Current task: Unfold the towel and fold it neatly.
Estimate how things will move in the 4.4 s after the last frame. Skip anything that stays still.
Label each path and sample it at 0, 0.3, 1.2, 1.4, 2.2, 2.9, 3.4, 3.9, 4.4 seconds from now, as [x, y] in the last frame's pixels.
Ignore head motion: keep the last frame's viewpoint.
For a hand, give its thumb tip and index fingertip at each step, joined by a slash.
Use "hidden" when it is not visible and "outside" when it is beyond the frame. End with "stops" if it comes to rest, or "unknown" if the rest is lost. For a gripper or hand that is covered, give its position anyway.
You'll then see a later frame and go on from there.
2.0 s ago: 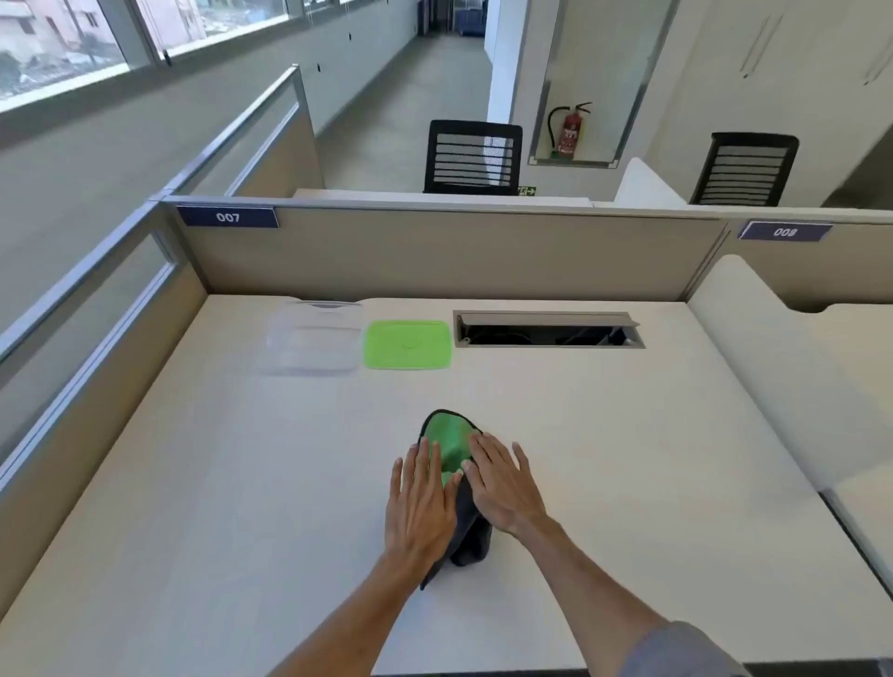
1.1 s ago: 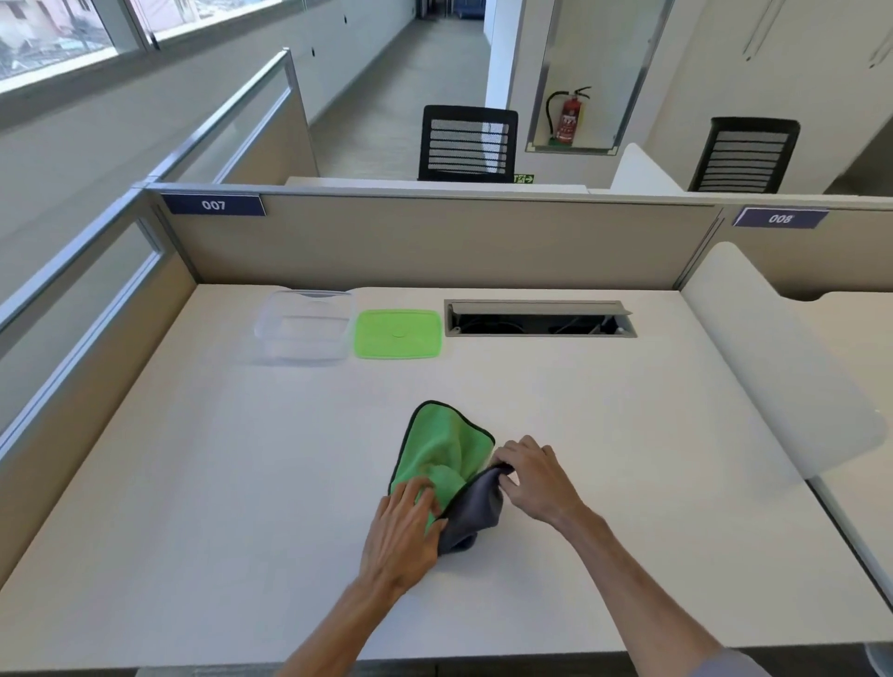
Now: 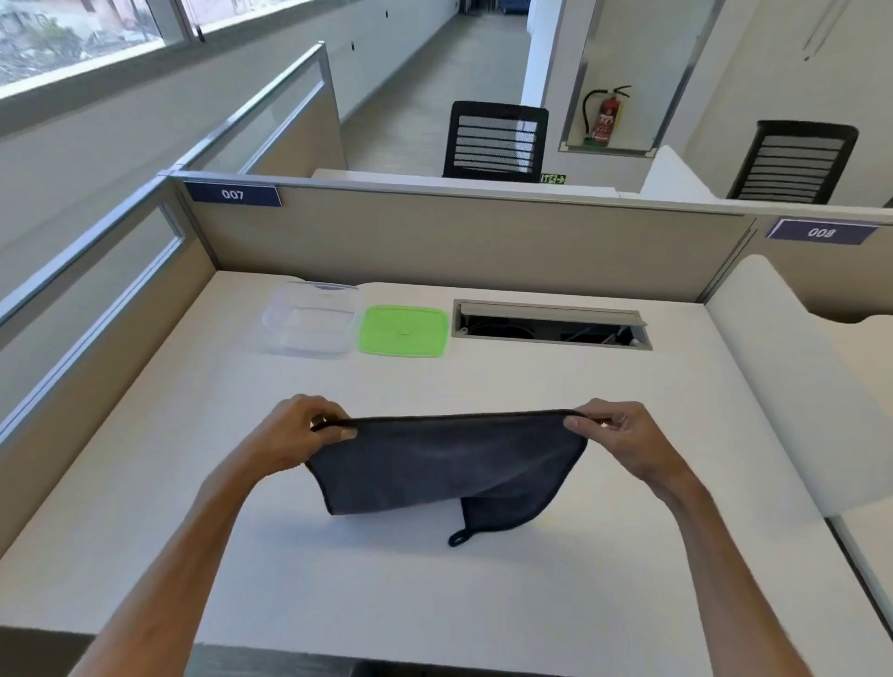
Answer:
green and gray towel: [449, 463] [449, 424] [475, 278] [488, 339] [446, 505] [449, 455] [450, 439] stops
left hand: [351, 434]/[351, 432] [325, 366]/[324, 362] [350, 225]/[344, 224] [335, 323]/[337, 315] [336, 602]/[348, 588] [360, 435]/[361, 431] [373, 391]/[369, 395] [369, 392]/[366, 388] [396, 443]/[389, 412]
right hand: [568, 421]/[564, 429] [594, 396]/[590, 406] [632, 244]/[626, 241] [627, 331]/[626, 324] [567, 612]/[549, 612] [554, 451]/[550, 445] [540, 413]/[539, 410] [544, 413]/[547, 408] [506, 453]/[521, 428]

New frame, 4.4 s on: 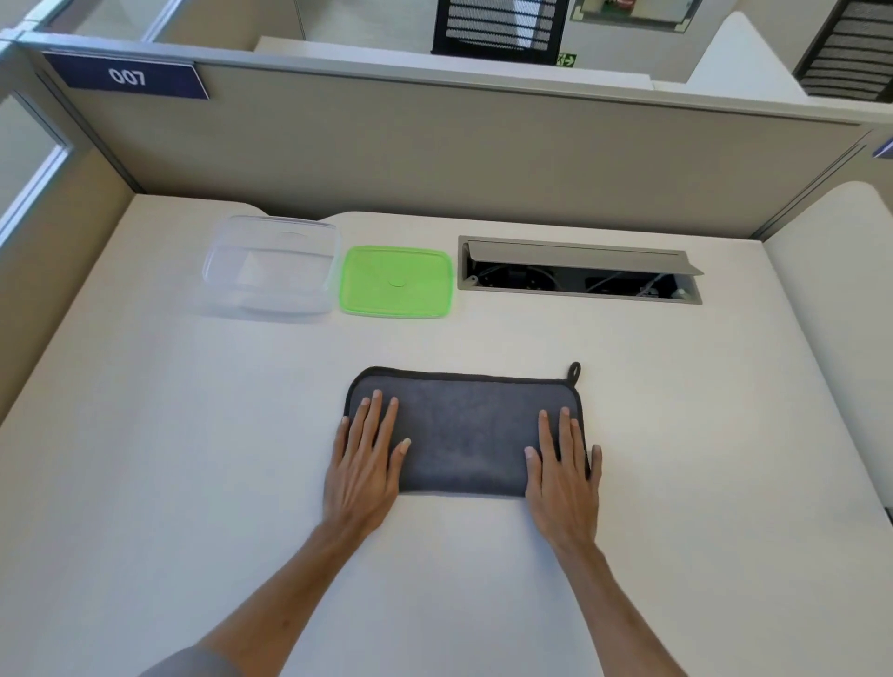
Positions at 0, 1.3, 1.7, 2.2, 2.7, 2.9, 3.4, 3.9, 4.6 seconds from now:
green and gray towel: [466, 433] [434, 441] [413, 414] [405, 422] [404, 424] [411, 424] [395, 437] [426, 437] [417, 433]
left hand: [398, 442]/[386, 401] [424, 373]/[447, 381] [381, 403]/[377, 391] [361, 406]/[355, 391] [364, 405]/[356, 364] [410, 391]/[418, 354] [408, 391]/[408, 366] [392, 403]/[374, 397] [377, 406]/[374, 392]
right hand: [536, 451]/[551, 416] [468, 406]/[483, 405] [384, 468]/[388, 441] [411, 496]/[400, 444] [379, 498]/[392, 446] [370, 502]/[392, 446] [433, 476]/[450, 485] [476, 413]/[493, 408] [459, 444]/[467, 430]

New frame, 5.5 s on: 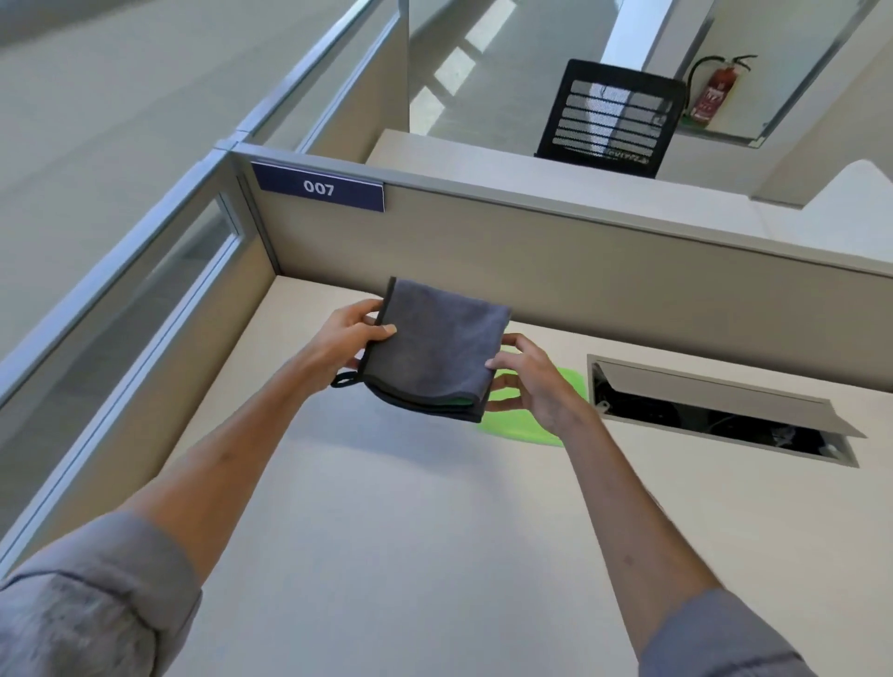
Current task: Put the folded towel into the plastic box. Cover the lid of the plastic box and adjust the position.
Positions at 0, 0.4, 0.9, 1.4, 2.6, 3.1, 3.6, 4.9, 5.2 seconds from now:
green and gray towel: [434, 348] [423, 340] [416, 357] [411, 355] [409, 366] [418, 362] stops
green plastic lid: [530, 416] [530, 416] [530, 416] [530, 416] [530, 416] [530, 416] [529, 399] [461, 418] [422, 373]
left hand: [390, 325]/[395, 306] [386, 339]/[386, 322] [369, 358]/[368, 346] [374, 326]/[361, 307] [380, 335]/[379, 326] [385, 321]/[372, 313] [445, 408]/[456, 382] [408, 404]/[409, 394] [374, 351]/[361, 337]
right hand: [489, 366]/[485, 352] [478, 364]/[475, 351] [467, 395]/[471, 384] [471, 368]/[486, 329] [461, 357]/[471, 332] [500, 371]/[501, 354] [518, 447]/[514, 439] [526, 421]/[535, 409] [474, 381]/[481, 387]

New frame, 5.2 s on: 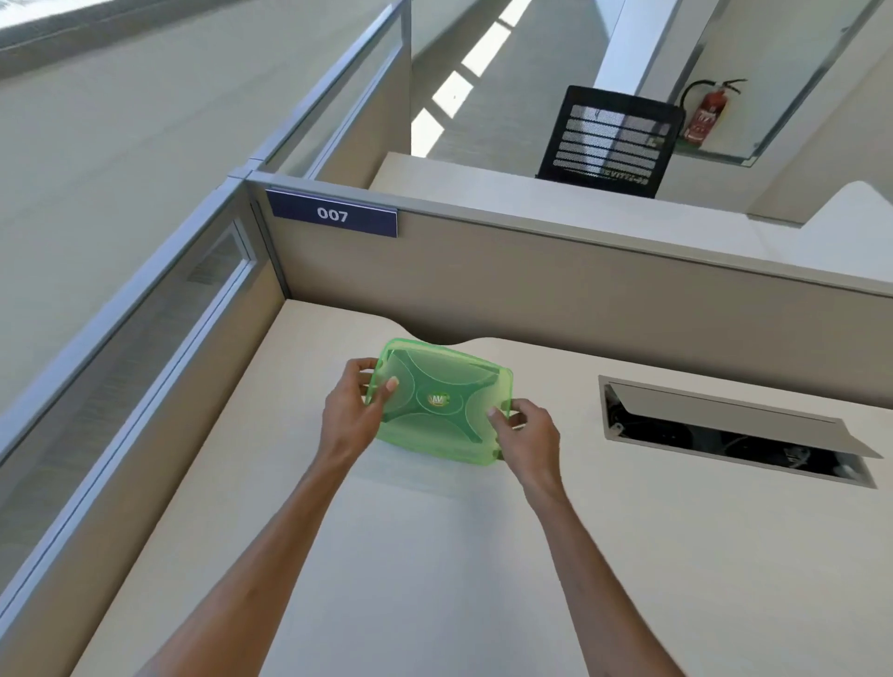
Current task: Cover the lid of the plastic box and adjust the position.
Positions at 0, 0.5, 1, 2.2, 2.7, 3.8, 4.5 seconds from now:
clear plastic box: [429, 409] [429, 409] [439, 410] [443, 413] [444, 411] [450, 411] [455, 427]
left hand: [391, 379]/[377, 365] [392, 376]/[375, 366] [399, 373]/[380, 379] [401, 376]/[386, 384] [394, 347]/[391, 359] [393, 355]/[394, 363] [429, 402]/[425, 374]
right hand: [492, 408]/[498, 414] [487, 398]/[503, 392] [492, 389]/[507, 387] [501, 431]/[494, 458] [506, 363]/[502, 375] [503, 368]/[505, 377] [489, 415]/[493, 386]

